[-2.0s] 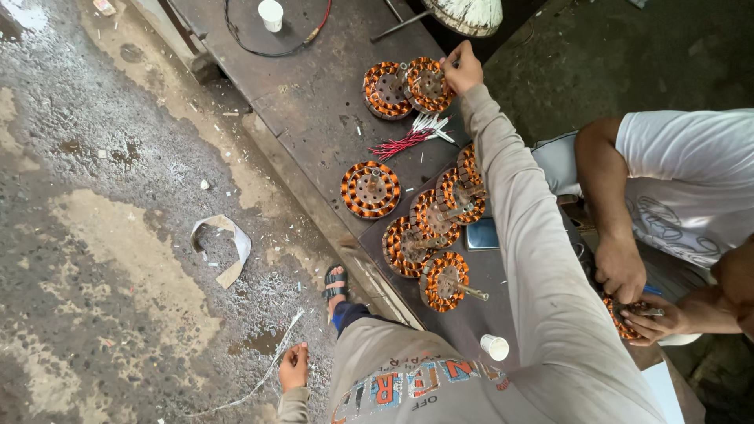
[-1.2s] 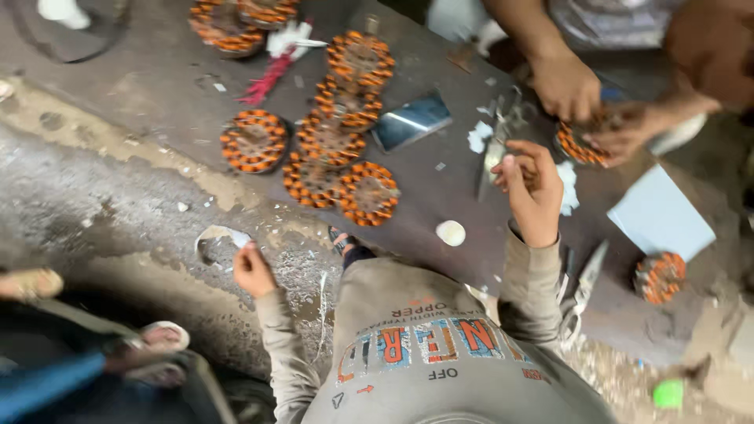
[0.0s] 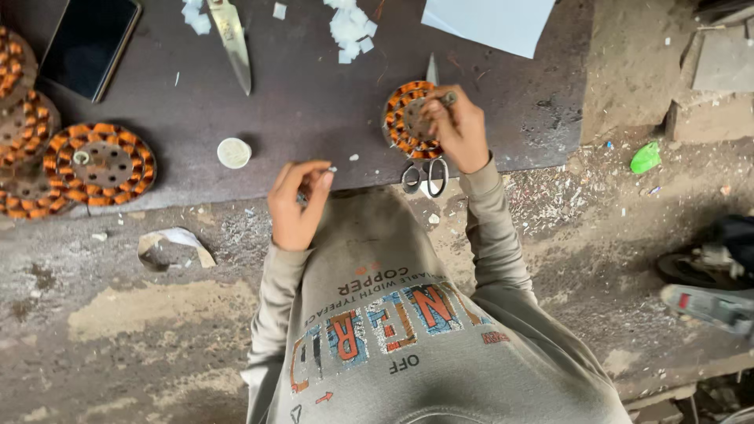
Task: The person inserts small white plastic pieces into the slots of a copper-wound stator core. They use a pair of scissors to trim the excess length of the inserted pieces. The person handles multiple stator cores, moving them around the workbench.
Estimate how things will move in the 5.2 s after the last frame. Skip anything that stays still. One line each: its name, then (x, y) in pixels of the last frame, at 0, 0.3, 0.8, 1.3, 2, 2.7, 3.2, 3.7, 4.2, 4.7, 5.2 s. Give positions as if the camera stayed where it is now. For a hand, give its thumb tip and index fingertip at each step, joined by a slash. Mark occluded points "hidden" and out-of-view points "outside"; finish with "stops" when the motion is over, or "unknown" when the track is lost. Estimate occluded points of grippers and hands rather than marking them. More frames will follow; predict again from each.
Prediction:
copper-wound stator core: (415, 119) (305, 149) (332, 149) (300, 161) (306, 155) (313, 152) (311, 148) (301, 140) (300, 128) (299, 120) (303, 119)
left hand: (327, 179)/(324, 169) (301, 142)/(313, 128) (309, 147)/(332, 131) (315, 158)/(303, 141) (319, 152)/(309, 153) (324, 146)/(315, 140) (326, 141)/(318, 140) (310, 133)/(305, 130) (312, 130)/(306, 134) (304, 120)/(305, 118) (314, 127)/(314, 126)
right hand: (434, 102)/(431, 100) (350, 118)/(349, 115) (395, 110)/(375, 112) (386, 116)/(362, 114) (349, 92)/(341, 107) (338, 89)/(333, 97) (354, 89)/(339, 102) (344, 83)/(329, 91) stops

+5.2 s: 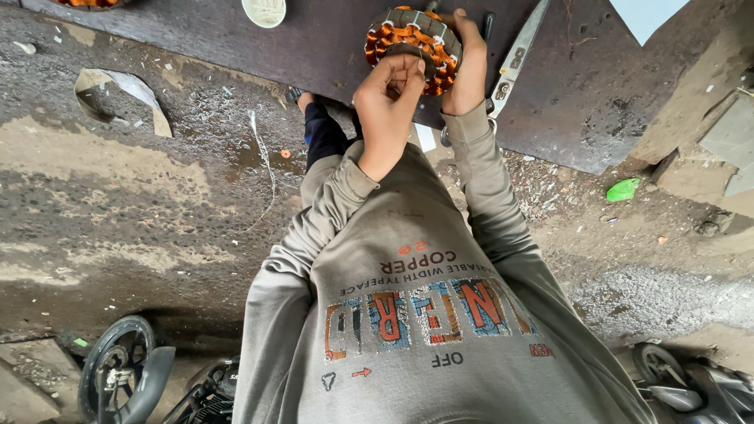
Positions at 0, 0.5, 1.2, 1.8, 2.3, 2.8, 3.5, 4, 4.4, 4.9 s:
copper-wound stator core: (413, 51) (414, 54) (408, 56) (407, 55) (504, 103) stops
small white paper cup: hidden hidden hidden hidden hidden hidden outside outside (348, 129) (390, 127)
left hand: (420, 66)/(418, 63) (413, 74)/(410, 69) (400, 97)/(395, 88) (425, 88)/(418, 72) (242, 143)/(236, 132) outside outside outside (343, 125)/(336, 116) (376, 118)/(361, 102)
right hand: (465, 16)/(439, 18) (468, 19)/(442, 21) (466, 14)/(438, 18) (481, 44)/(459, 35) (489, 67)/(485, 49) (424, 54)/(430, 39) (380, 150)/(391, 151) (416, 166)/(415, 159) (530, 196)/(521, 189) (558, 186)/(547, 182)

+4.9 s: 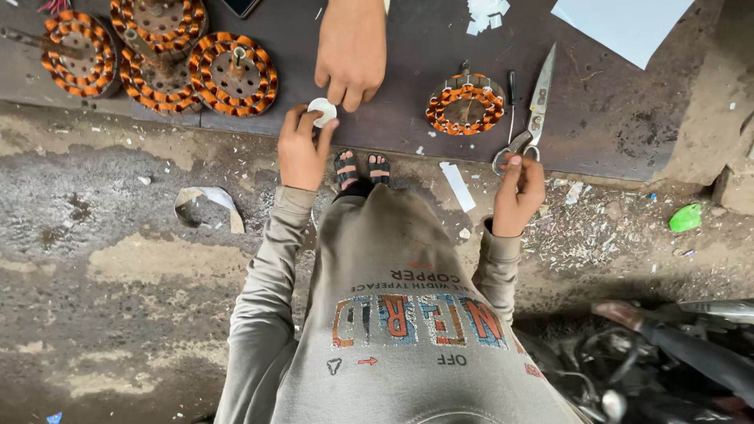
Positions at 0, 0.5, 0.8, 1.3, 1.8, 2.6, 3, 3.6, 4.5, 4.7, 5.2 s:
copper-wound stator core: (465, 105) (465, 105) (465, 105) (465, 105) (465, 105) (465, 105) (465, 105) (465, 105) (442, 112) (448, 112) (456, 114)
small white paper cup: (322, 113) (333, 129) (335, 125) (321, 128) (317, 123) (324, 123) stops
small white plastic piece: hidden hidden hidden hidden hidden hidden (435, 173) (467, 163) (481, 133) (493, 121) hidden
left hand: (333, 126)/(320, 117) (328, 126)/(326, 126) (329, 126)/(329, 127) (312, 130)/(316, 122) (310, 127)/(313, 122) (309, 118)/(304, 102) (431, 174)/(428, 164) (449, 137)/(445, 125) (456, 120)/(450, 121) (457, 131)/(452, 129) (467, 142)/(471, 128)
right hand: (517, 159)/(509, 160) (510, 173)/(505, 172) (507, 166)/(502, 166) (523, 157)/(519, 154) (517, 160)/(514, 158) (516, 159)/(512, 158) (440, 177)/(443, 166) (468, 171)/(469, 172) (482, 137)/(485, 139) (497, 123)/(504, 115) (476, 127)/(474, 128)

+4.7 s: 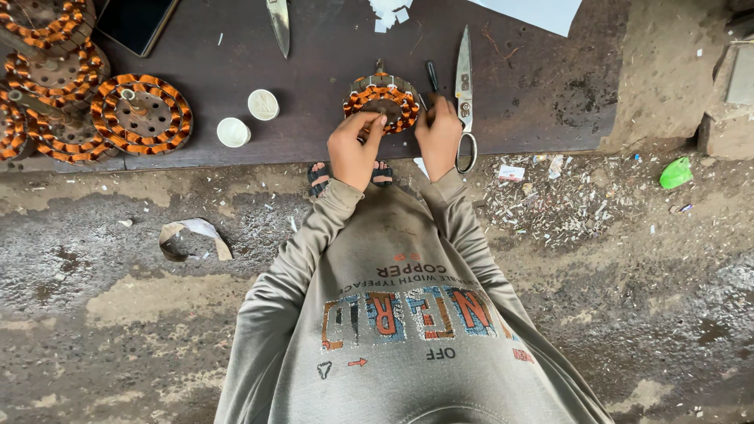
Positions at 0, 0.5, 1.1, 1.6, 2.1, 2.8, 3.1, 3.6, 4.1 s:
copper-wound stator core: (382, 104) (398, 103) (431, 103) (436, 90) (436, 88) (436, 94) (438, 93) (431, 97) (431, 102)
left hand: (383, 120)/(379, 119) (392, 129)/(392, 115) (410, 112)/(416, 102) (414, 106)/(417, 95) (414, 105)/(418, 94) (413, 108)/(419, 97) stops
right hand: (427, 105)/(432, 96) (402, 113)/(403, 114) (423, 111)/(426, 113) (418, 112)/(422, 110) (425, 114)/(430, 115) (426, 116)/(426, 116) (437, 119)/(443, 116) (416, 108)/(416, 110) (441, 120)/(448, 118)

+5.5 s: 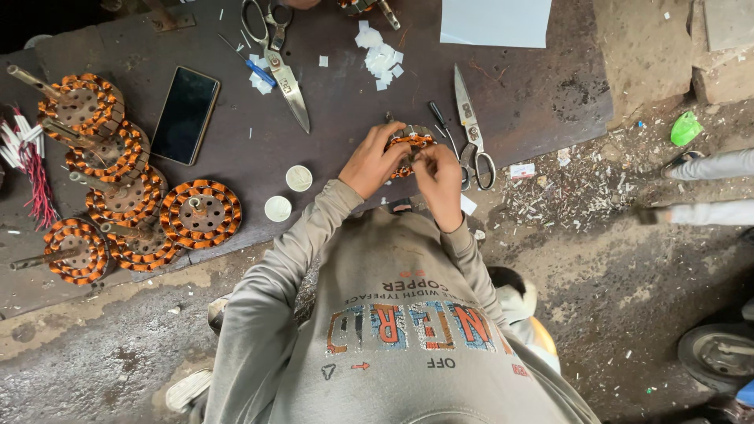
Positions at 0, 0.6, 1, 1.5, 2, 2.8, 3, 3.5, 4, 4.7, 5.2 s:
copper-wound stator core: (410, 150) (407, 151) (410, 148) (416, 143) (415, 145) (406, 142) (403, 138) stops
left hand: (397, 159)/(405, 146) (398, 157)/(403, 145) (403, 154)/(408, 142) (409, 149)/(415, 141) (410, 152)/(415, 144) (397, 145)/(406, 135) stops
right hand: (417, 161)/(419, 161) (407, 158)/(412, 155) (414, 158)/(416, 155) (422, 153)/(428, 154) (422, 157)/(429, 155) (419, 156)/(421, 152) (414, 150)/(417, 149) (416, 146)/(417, 146) (417, 140)/(419, 140) (407, 149)/(408, 147) (415, 147)/(418, 149)

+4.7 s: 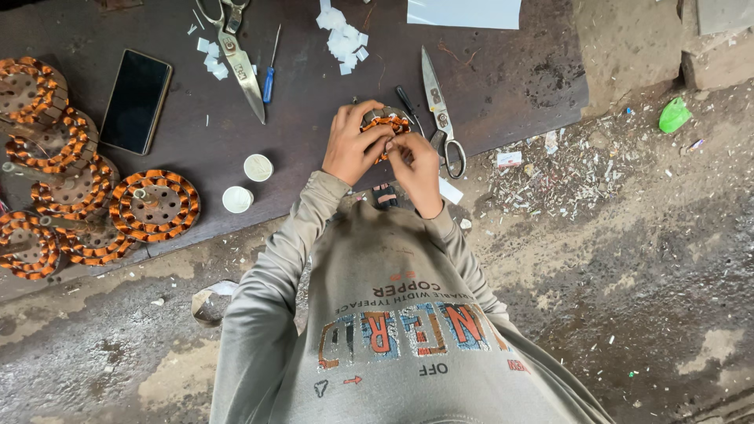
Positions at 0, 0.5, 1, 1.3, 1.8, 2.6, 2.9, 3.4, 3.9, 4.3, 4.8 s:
copper-wound stator core: (385, 133) (384, 132) (385, 134) (387, 131) (399, 126) (412, 120) (414, 117) (418, 120) (347, 132) (313, 160) (323, 154)
large steel scissors: (442, 118) (442, 118) (443, 126) (442, 157) (425, 204) (424, 193) (425, 193) (469, 179) (472, 107) (452, 111) (452, 111)
left hand: (385, 140)/(388, 132) (385, 139)/(387, 128) (386, 137)/(387, 128) (388, 135)/(387, 128) (401, 132)/(400, 126) (414, 126)/(413, 121) (413, 139)/(415, 118) (414, 123)/(426, 93) (341, 139)/(323, 116) (317, 164)/(275, 152) (321, 172)/(306, 155)
right hand: (393, 145)/(393, 142) (401, 142)/(404, 143) (432, 168)/(448, 155) (428, 186)/(446, 200) (416, 243)/(438, 248) (411, 225)/(431, 239) (412, 223)/(430, 237) (447, 193)/(458, 217) (449, 146)/(471, 147) (371, 141)/(370, 124) (379, 144)/(384, 123)

